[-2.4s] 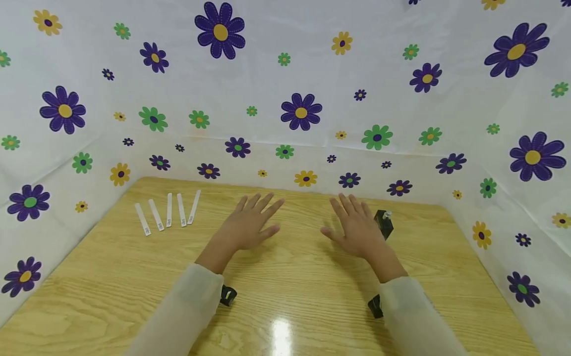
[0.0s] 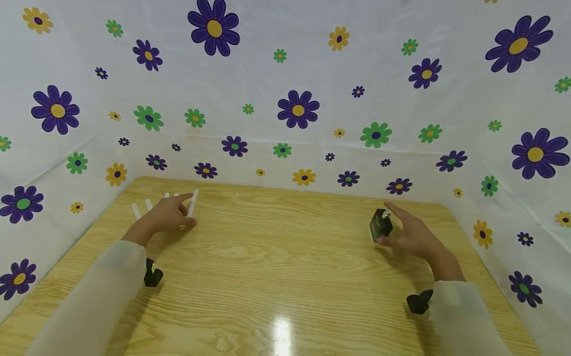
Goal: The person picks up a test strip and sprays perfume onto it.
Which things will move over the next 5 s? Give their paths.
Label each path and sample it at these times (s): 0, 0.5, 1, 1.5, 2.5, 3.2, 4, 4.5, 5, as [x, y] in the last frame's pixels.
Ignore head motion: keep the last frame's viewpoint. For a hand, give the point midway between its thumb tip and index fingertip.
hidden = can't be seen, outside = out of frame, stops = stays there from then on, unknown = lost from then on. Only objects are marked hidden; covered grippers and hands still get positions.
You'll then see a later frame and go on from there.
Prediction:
dark perfume bottle: [381, 226] [381, 225] [380, 225] [381, 225] [380, 224] [377, 224] [375, 212] [368, 209] [355, 208]
white paper test strip: [193, 204] [192, 204] [191, 205] [194, 204] [196, 204] [197, 205] [200, 204] [227, 197] [256, 192]
left hand: [199, 207] [196, 208] [195, 208] [194, 208] [195, 210] [194, 211] [200, 207] [225, 202] [253, 201]
right hand: [379, 220] [377, 221] [378, 220] [377, 219] [376, 219] [373, 221] [371, 205] [364, 205] [351, 205]

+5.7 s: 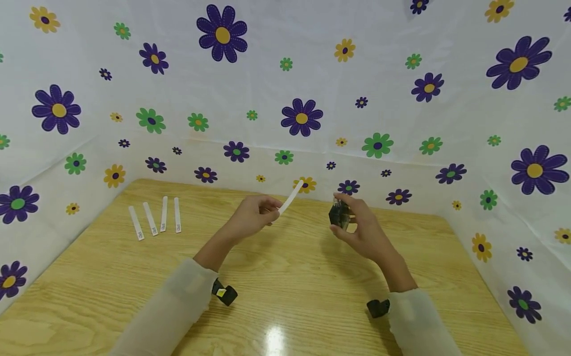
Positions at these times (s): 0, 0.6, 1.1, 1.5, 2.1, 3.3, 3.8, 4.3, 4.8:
white paper test strip: [291, 198] [302, 203] [305, 205] [308, 207] [309, 205] [308, 206] [307, 207] [305, 206] [297, 202]
left hand: [283, 210] [293, 216] [296, 217] [298, 218] [298, 218] [298, 218] [298, 219] [297, 217] [288, 214]

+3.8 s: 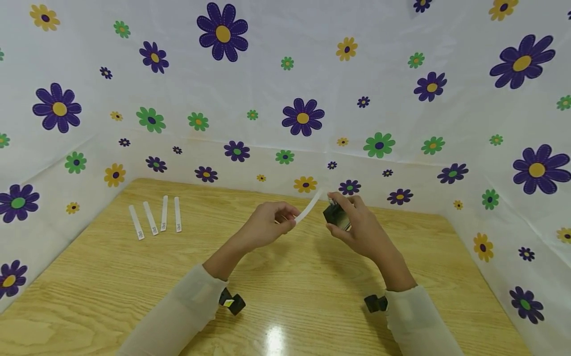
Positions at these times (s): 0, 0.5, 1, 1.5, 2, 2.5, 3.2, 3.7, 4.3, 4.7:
white paper test strip: [309, 207] [307, 206] [299, 202] [278, 199] [257, 199] [242, 207] [241, 211] stops
left hand: [299, 219] [298, 218] [290, 214] [274, 208] [254, 206] [240, 210] [240, 216] [231, 207] [202, 202] [178, 208]

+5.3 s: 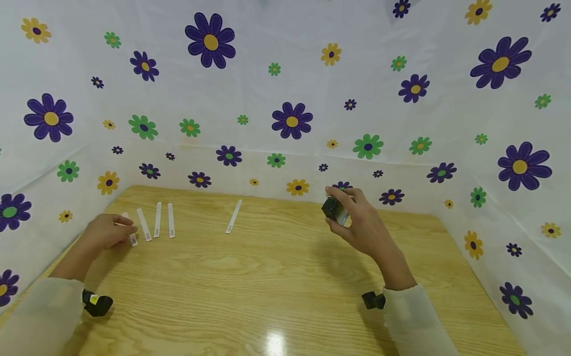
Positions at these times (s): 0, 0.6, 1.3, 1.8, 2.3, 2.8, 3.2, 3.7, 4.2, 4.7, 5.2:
white paper test strip: [130, 229] [130, 229] [130, 225] [129, 225] [128, 224] [127, 223] [130, 222] [133, 222] [133, 221] [133, 216] [149, 209]
left hand: [140, 227] [139, 231] [139, 233] [136, 230] [135, 231] [136, 231] [136, 232] [138, 231] [139, 231] [139, 226] [157, 218]

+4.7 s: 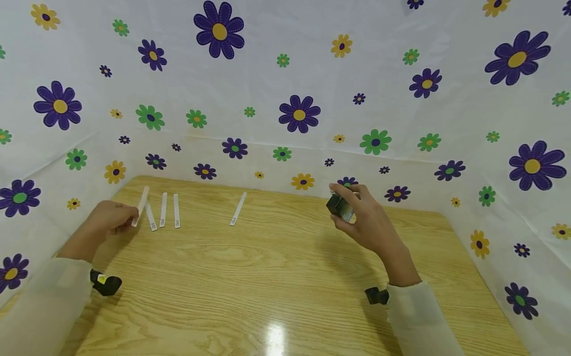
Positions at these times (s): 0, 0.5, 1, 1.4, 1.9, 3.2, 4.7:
white paper test strip: [141, 206] [160, 199] [186, 195] [211, 195] [239, 197] [293, 204] [302, 207]
left hand: [145, 216] [163, 209] [187, 203] [211, 202] [236, 204] [286, 214] [291, 219]

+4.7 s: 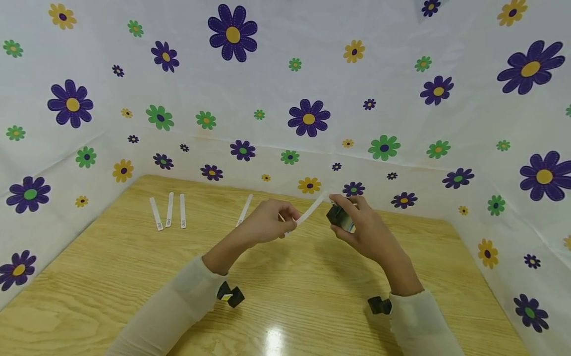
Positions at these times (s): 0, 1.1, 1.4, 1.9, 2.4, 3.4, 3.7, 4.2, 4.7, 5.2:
white paper test strip: [310, 211] [310, 210] [310, 210] [308, 210] [308, 209] [281, 199] [255, 200] [237, 206] stops
left hand: [299, 222] [299, 222] [298, 223] [299, 222] [297, 222] [276, 208] [254, 204] [237, 209] [235, 213] [234, 213]

